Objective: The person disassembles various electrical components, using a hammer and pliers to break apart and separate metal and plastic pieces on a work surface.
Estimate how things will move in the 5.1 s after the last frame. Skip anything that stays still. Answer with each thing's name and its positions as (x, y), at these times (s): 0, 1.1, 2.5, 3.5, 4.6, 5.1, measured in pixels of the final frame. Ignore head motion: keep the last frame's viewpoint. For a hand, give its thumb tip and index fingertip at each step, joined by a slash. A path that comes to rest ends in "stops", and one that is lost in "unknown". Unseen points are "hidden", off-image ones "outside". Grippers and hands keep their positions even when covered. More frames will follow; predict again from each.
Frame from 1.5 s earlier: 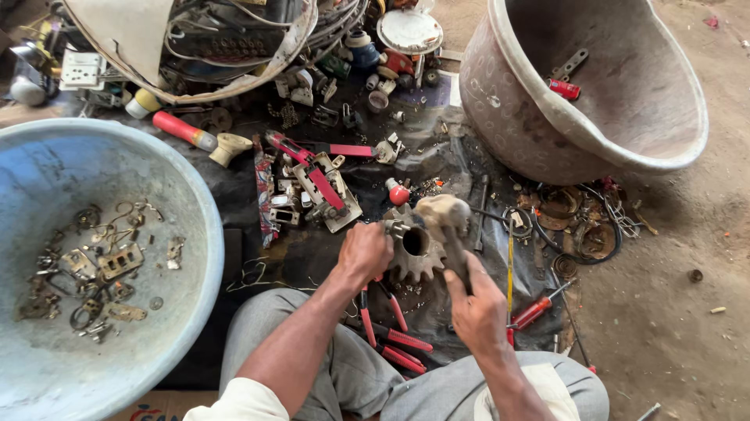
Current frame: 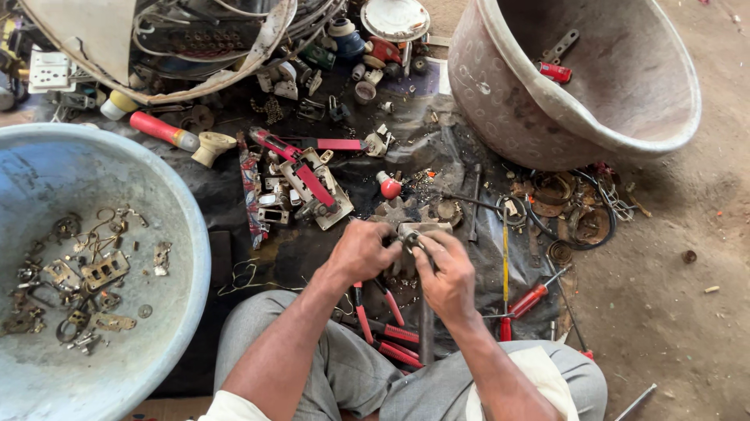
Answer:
red and black pliers: (370, 297) (370, 297) (370, 297) (379, 263) (401, 251) (269, 271)
small dark round electrical fitting: (407, 235) (406, 234) (309, 188) (350, 192) (330, 190) (332, 195)
left hand: (400, 245)/(392, 237) (405, 227)/(404, 215) (332, 176)/(329, 177) (337, 174)/(350, 196) (317, 178)/(332, 182) (324, 176)/(327, 172)
right hand: (419, 252)/(424, 237) (426, 246)/(419, 244) (373, 260)/(375, 254) (386, 306)/(377, 274) (402, 285)/(400, 252) (311, 304)/(292, 281)

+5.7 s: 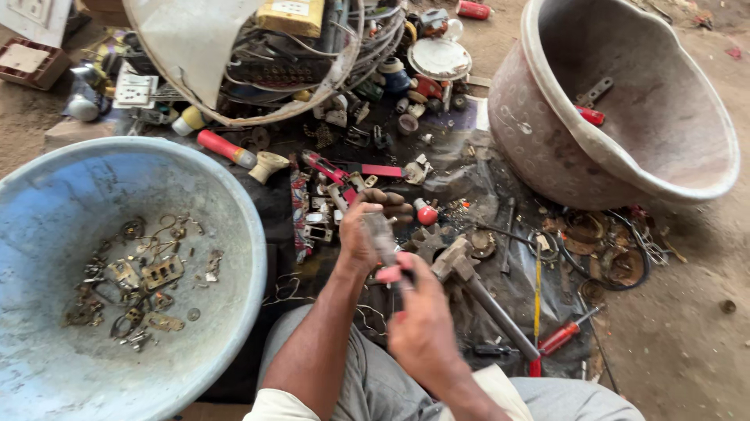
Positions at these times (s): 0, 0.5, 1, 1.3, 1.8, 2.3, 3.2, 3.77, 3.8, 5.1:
red and black pliers: (390, 263) (412, 277) (425, 277) (421, 278) (421, 281) (276, 286) (465, 289) (387, 328) (387, 327) (417, 337)
small dark round electrical fitting: (381, 213) (398, 225) (399, 239) (395, 241) (382, 225) (387, 217) hidden hidden hidden hidden
dark switch with metal frame: (357, 137) (357, 137) (357, 137) (357, 137) (357, 137) (357, 137) (357, 137) (353, 135) (353, 133) (436, 258)
left hand: (377, 209)/(380, 199) (395, 231)/(405, 220) (389, 211)/(392, 227) (394, 209)/(388, 241) (363, 203)/(387, 227) (370, 198)/(389, 208) (221, 185)/(251, 166) (361, 146)/(360, 143) (360, 146)/(360, 141) (418, 245)/(423, 254)
right hand: (405, 315)/(387, 276) (415, 323)/(409, 286) (425, 309)/(431, 288) (423, 318)/(425, 298) (421, 344)/(414, 325) (324, 320)/(308, 285) (457, 334)/(457, 294) (409, 356)/(405, 346) (408, 358)/(404, 346) (454, 275)/(447, 273)

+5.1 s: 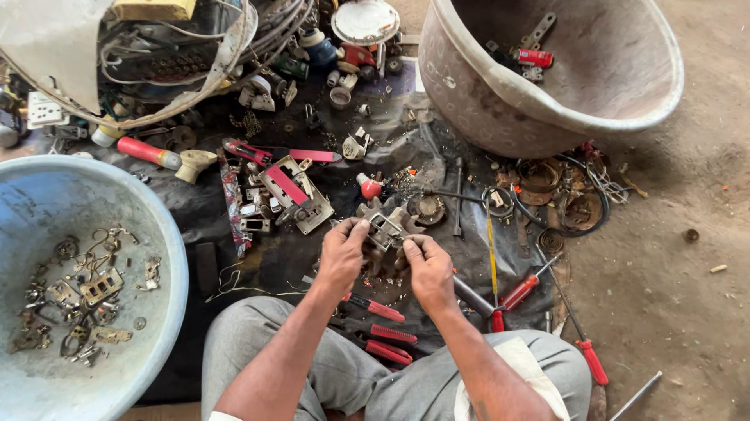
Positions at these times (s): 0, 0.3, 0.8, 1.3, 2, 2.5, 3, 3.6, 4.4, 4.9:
dark switch with metal frame: (384, 230) (380, 234) (359, 211) (392, 239) (386, 243) (386, 238) (390, 244) (369, 218) (400, 247) (400, 244)
left hand: (365, 219)/(373, 228) (361, 218)/(371, 224) (338, 199)/(348, 206) (377, 222)/(385, 231) (378, 216)/(380, 222) (376, 211)/(379, 224) (384, 218)/(384, 230) (361, 205)/(363, 220) (396, 225)/(402, 237) (389, 227)/(393, 223)
right hand: (406, 245)/(401, 243) (385, 267)/(389, 267) (385, 283)/(374, 271) (397, 263)/(396, 271) (386, 275)/(390, 286) (402, 257)/(395, 250) (400, 264)/(397, 269) (390, 272)/(391, 279) (409, 252)/(405, 255) (424, 245)/(419, 239)

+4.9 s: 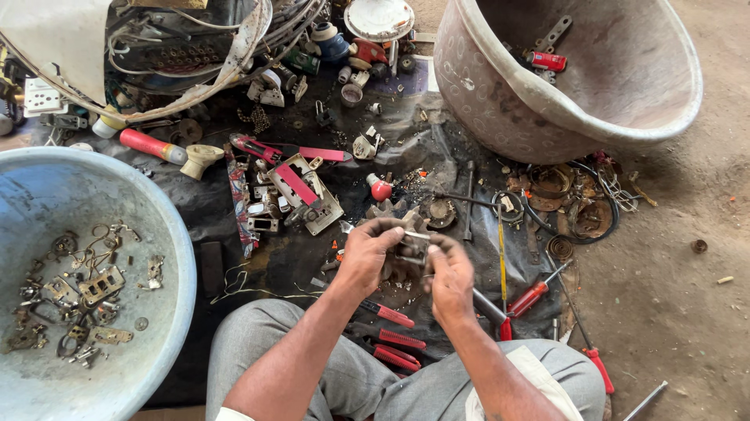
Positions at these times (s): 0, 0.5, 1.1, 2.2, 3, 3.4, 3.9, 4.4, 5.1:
dark switch with metal frame: (411, 247) (412, 242) (393, 228) (381, 209) (387, 212) (388, 212) (390, 213) (411, 224) (369, 212)
small rectangular metal bracket: hidden hidden (435, 256) (445, 213) (448, 213) (458, 210) (451, 216) (431, 226) hidden
left hand: (399, 228)/(404, 224) (406, 234)/(407, 231) (385, 224)/(387, 220) (384, 207)/(382, 201) (388, 209)/(386, 204) (390, 209)/(389, 205) (390, 210)/(389, 207) (408, 226)/(408, 215) (370, 201)/(374, 205)
right hand: (434, 247)/(429, 242) (415, 254)/(418, 245) (443, 251)/(442, 243) (437, 213)/(440, 204) (450, 213)/(452, 219) (466, 211)/(467, 218) (462, 209)/(462, 219) (425, 231)/(424, 232) (346, 309)/(328, 292)

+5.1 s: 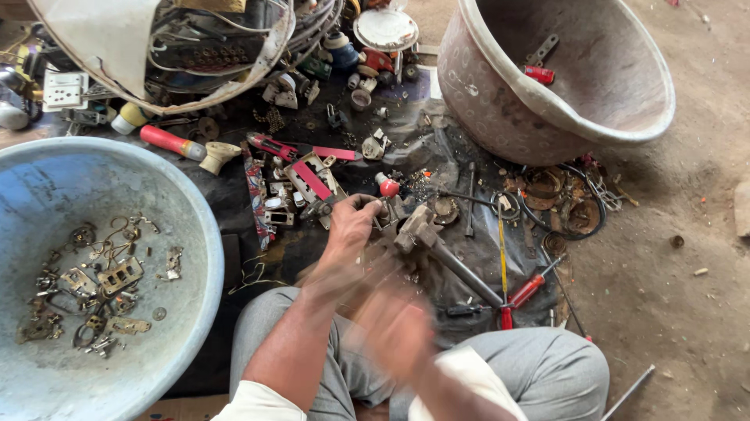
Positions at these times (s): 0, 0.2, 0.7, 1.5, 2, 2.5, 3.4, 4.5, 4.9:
metal-handled hammer: (443, 254) (443, 254) (432, 244) (415, 243) (434, 233) (438, 237) (405, 222) (408, 204) (412, 198)
dark switch with metal frame: (376, 210) (376, 211) (366, 221) (370, 225) (389, 225) (373, 223) (371, 213) stops
left hand: (378, 200)/(381, 204) (376, 205)/(377, 209) (367, 216)/(356, 217) (367, 221)/(359, 228) (383, 221)/(373, 223) (364, 214)/(359, 220) (363, 212)/(358, 214) (364, 208)/(358, 211) (362, 203)/(354, 205)
right hand: (367, 293)/(350, 278) (369, 266)/(365, 243) (429, 258)/(439, 248) (411, 258)/(419, 252) (433, 254)/(428, 259) (437, 249)/(427, 262) (404, 242)/(410, 242) (418, 234)/(424, 226) (421, 226)/(428, 226)

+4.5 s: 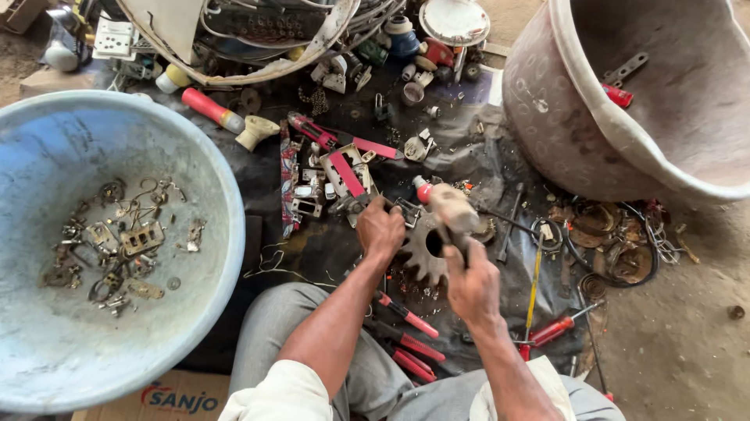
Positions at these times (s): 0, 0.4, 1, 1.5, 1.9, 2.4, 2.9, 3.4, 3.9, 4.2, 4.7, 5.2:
metal-handled hammer: (458, 232) (464, 227) (471, 232) (463, 286) (506, 337) (506, 337) (506, 337) (506, 337) (506, 337) (506, 337) (460, 285) (453, 270)
dark switch with metal frame: (403, 214) (407, 211) (412, 210) (403, 192) (434, 223) (441, 249) (449, 248) (442, 248) (415, 237) (419, 234) (410, 223) (416, 227)
left hand: (397, 208)/(390, 210) (396, 202)/(387, 202) (397, 205)/(394, 205) (399, 186)/(397, 187) (430, 221)/(430, 215) (440, 237)/(439, 230) (449, 243)/(455, 234) (440, 232)/(440, 227) (404, 204)/(409, 211) (416, 205)/(416, 207) (405, 214)/(396, 212) (412, 219)/(405, 217)
right hand: (450, 249)/(458, 240) (454, 239)/(461, 240) (456, 246)/(464, 243) (442, 275)/(441, 287) (462, 258)/(463, 239) (446, 259)/(437, 251) (460, 238)/(451, 233) (436, 257)/(435, 231) (432, 267)/(415, 238) (428, 253)/(425, 247) (445, 266)/(450, 255) (400, 311)/(399, 301)

